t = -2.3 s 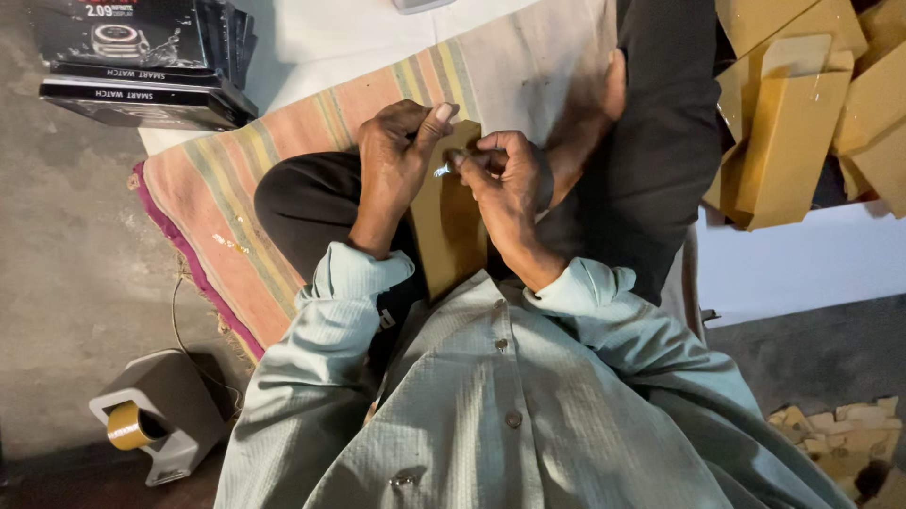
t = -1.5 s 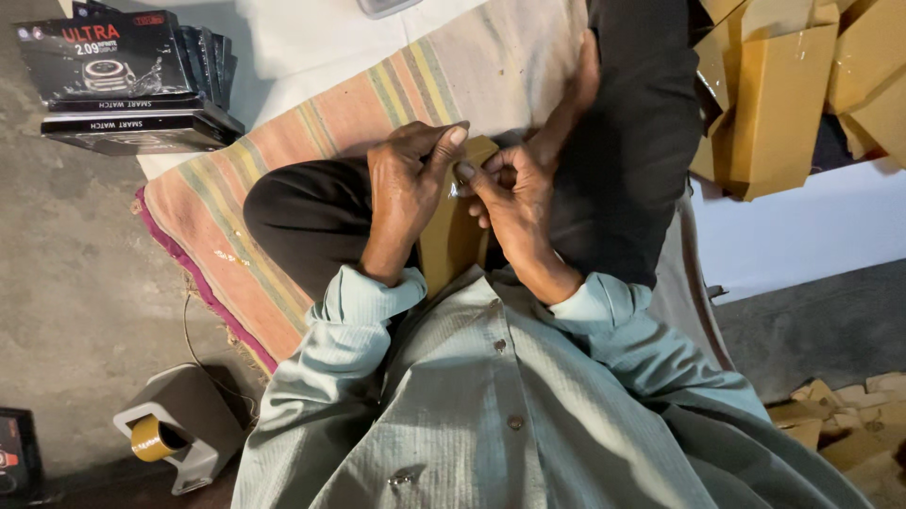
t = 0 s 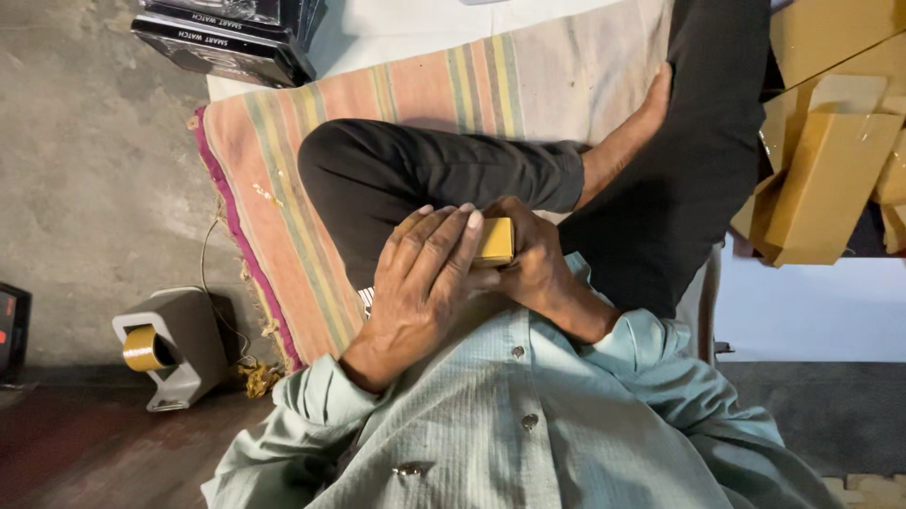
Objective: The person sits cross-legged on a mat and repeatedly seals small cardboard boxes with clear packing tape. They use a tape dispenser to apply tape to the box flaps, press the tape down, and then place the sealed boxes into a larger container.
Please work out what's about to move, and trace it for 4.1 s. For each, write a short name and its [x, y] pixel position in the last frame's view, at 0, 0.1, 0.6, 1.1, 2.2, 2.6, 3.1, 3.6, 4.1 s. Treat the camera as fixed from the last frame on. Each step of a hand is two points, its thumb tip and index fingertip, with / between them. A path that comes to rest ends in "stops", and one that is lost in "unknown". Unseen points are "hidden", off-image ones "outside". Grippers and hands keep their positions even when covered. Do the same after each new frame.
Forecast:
small brown cardboard box: [484, 243] [483, 246] [467, 250] [468, 247] [474, 189] [490, 193] [507, 180] [508, 190] [529, 177]
left hand: [493, 275]/[476, 210] [480, 268]/[471, 208] [486, 279]/[426, 245] [497, 236]/[439, 212] [460, 150]/[503, 163] [472, 137]/[438, 80] [482, 128]/[476, 96] [463, 106]/[461, 101] [515, 142]/[495, 97]
right hand: [457, 274]/[486, 217] [457, 275]/[487, 217] [455, 275]/[483, 230] [458, 275]/[464, 220] [492, 185]/[504, 146] [502, 162]/[543, 111] [513, 144]/[510, 98] [515, 163]/[532, 129] [554, 148]/[593, 127]

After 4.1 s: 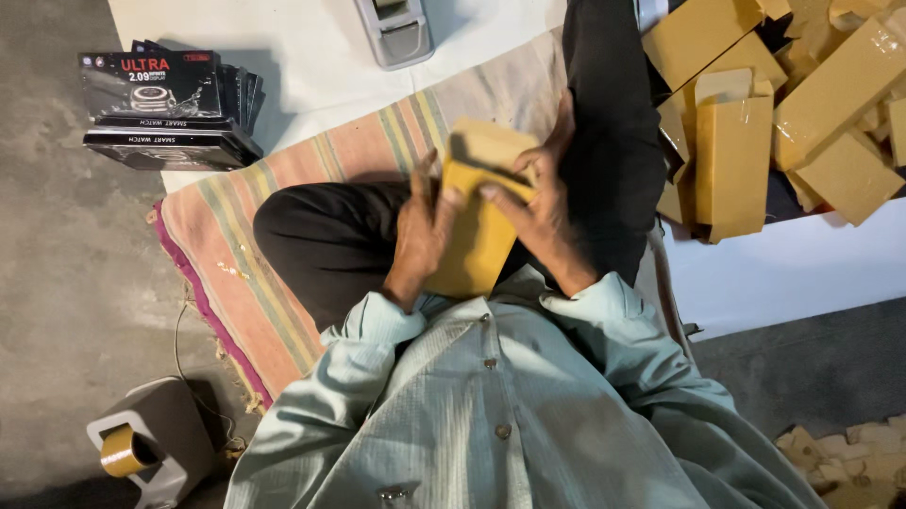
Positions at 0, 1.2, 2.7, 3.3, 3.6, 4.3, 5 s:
small brown cardboard box: [477, 219] outside hidden hidden hidden hidden hidden
small brown cardboard box: [735, 160] [735, 160] [735, 160] [738, 168] [732, 168] [460, 295] [454, 298]
left hand: [456, 192]/[435, 162] [447, 220]/[422, 199] [437, 199]/[423, 189] [440, 198]/[426, 206] [441, 196]/[429, 194] [450, 251]/[415, 194] [412, 231]/[388, 200]
right hand: [490, 191]/[517, 169] [628, 39]/[645, 20] outside [675, 166]/[744, 146] [694, 180]/[802, 134] [494, 255]/[515, 187] [494, 196]/[474, 178]

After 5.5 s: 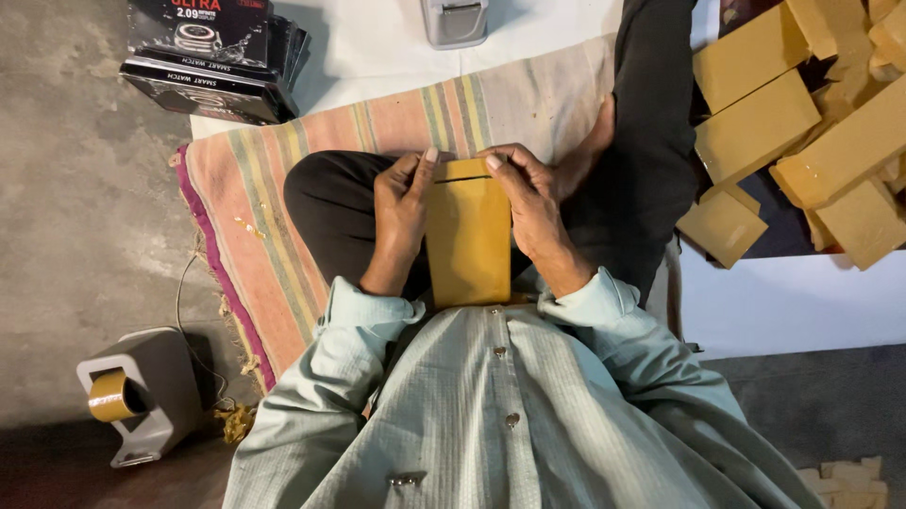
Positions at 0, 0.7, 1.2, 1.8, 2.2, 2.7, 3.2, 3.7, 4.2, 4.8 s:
strip of clear tape: hidden hidden hidden [460, 27] [451, 19] [456, 65] [466, 71] [471, 71] [473, 81] [465, 80]
left hand: [433, 152]/[440, 181] [460, 162]/[463, 150] [463, 82]/[472, 97] [425, 65]/[449, 43] [405, 56]/[444, 35] [406, 63]/[444, 47] [455, 47]/[463, 48] [464, 43]/[469, 41] [472, 47]/[475, 54] [465, 49]/[473, 66]
right hand: [492, 163]/[481, 161] [495, 161]/[483, 161] [485, 172]/[486, 163] [454, 5]/[459, 22] outside/[457, 13] [458, 64]/[479, 50] [467, 83]/[487, 74] [470, 87]/[491, 74] [479, 104]/[478, 101] [470, 102]/[469, 109]

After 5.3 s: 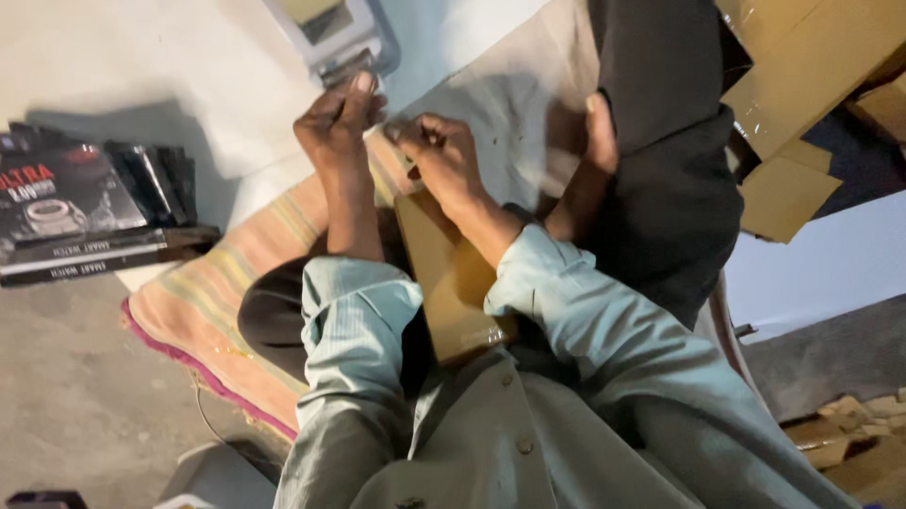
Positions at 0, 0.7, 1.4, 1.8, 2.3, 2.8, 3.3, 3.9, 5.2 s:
small brown cardboard box: [452, 276] [452, 276] [452, 276] [363, 370] [359, 367] [352, 362] [360, 397] [412, 429] [462, 308]
strip of clear tape: [379, 116] [425, 166] [386, 209] [279, 346] [253, 354] [245, 351] [258, 483] hidden hidden
left hand: [363, 87]/[366, 85] [427, 134]/[416, 141] [376, 186]/[366, 191] [240, 337]/[245, 325] [224, 347]/[231, 336] [205, 352]/[217, 341] [236, 481]/[241, 464] outside [465, 302]/[404, 299]
right hand: [398, 135]/[398, 146] [436, 180]/[444, 192] [406, 223]/[420, 240] [293, 350]/[320, 340] [261, 364]/[304, 353] [271, 369]/[291, 305] [312, 483]/[295, 419] outside/[356, 464] [485, 331]/[511, 294]

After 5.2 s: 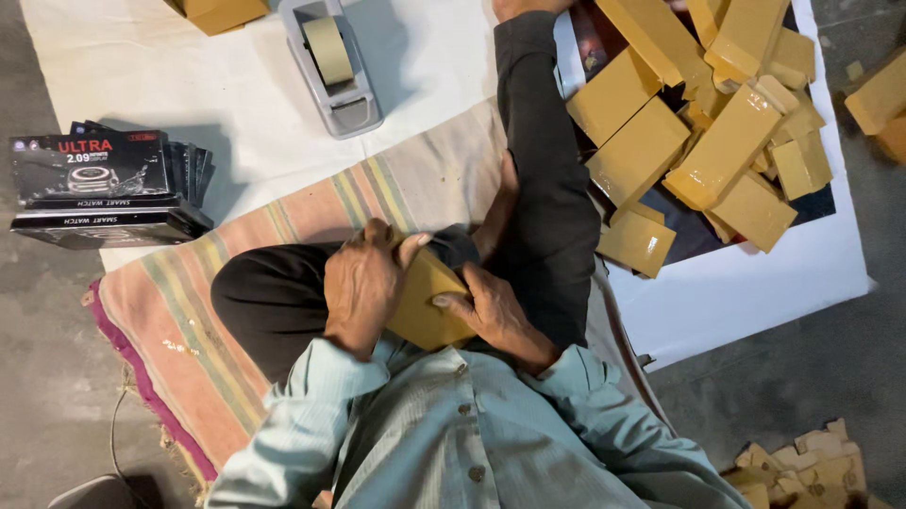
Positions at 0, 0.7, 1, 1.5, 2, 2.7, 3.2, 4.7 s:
small brown cardboard box: [425, 297] [428, 270] [465, 198] outside hidden hidden hidden hidden
small brown cardboard box: [613, 95] [613, 95] [613, 95] [613, 95] [613, 95] [613, 95] [646, 112] [545, 194]
left hand: [424, 238]/[383, 242] [401, 176]/[380, 199] [376, 176]/[355, 153] [410, 257]/[381, 238] [413, 253]/[387, 232] [412, 254]/[389, 232] [406, 249]/[382, 229] [396, 223]/[400, 194]
right hand: [439, 301]/[463, 282] [465, 302]/[469, 282] [507, 244]/[504, 236] [578, 40]/[571, 44] [450, 201]/[459, 211] [574, 160]/[580, 151] [655, 128]/[656, 125] [608, 234]/[587, 215]

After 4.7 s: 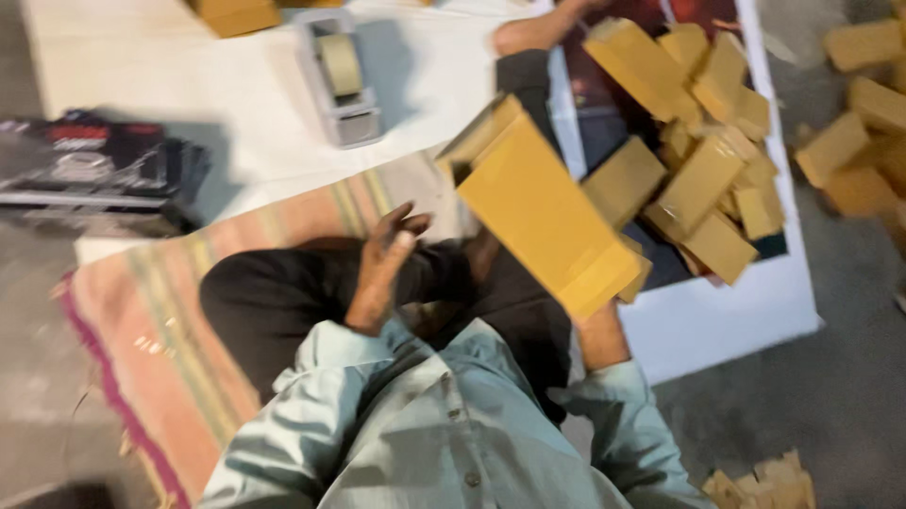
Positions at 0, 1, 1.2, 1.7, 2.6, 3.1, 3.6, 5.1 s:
small brown cardboard box: [541, 209] [415, 295] [417, 298] [421, 306] stops
strip of clear tape: hidden hidden hidden hidden hidden hidden [368, 124] [386, 160]
left hand: [409, 237]/[408, 209] [383, 248]/[364, 234] [375, 256]/[378, 253] [367, 253]/[371, 243] [401, 243]/[393, 242] [377, 153]/[389, 148] [361, 167]/[370, 142] [373, 138]/[381, 145]
right hand: [600, 247]/[580, 229] [410, 223]/[418, 231] [432, 228]/[416, 225] [426, 233]/[415, 235] [429, 241]/[426, 240] [411, 136]/[417, 134] [368, 106]/[370, 114] [387, 171]/[403, 160]

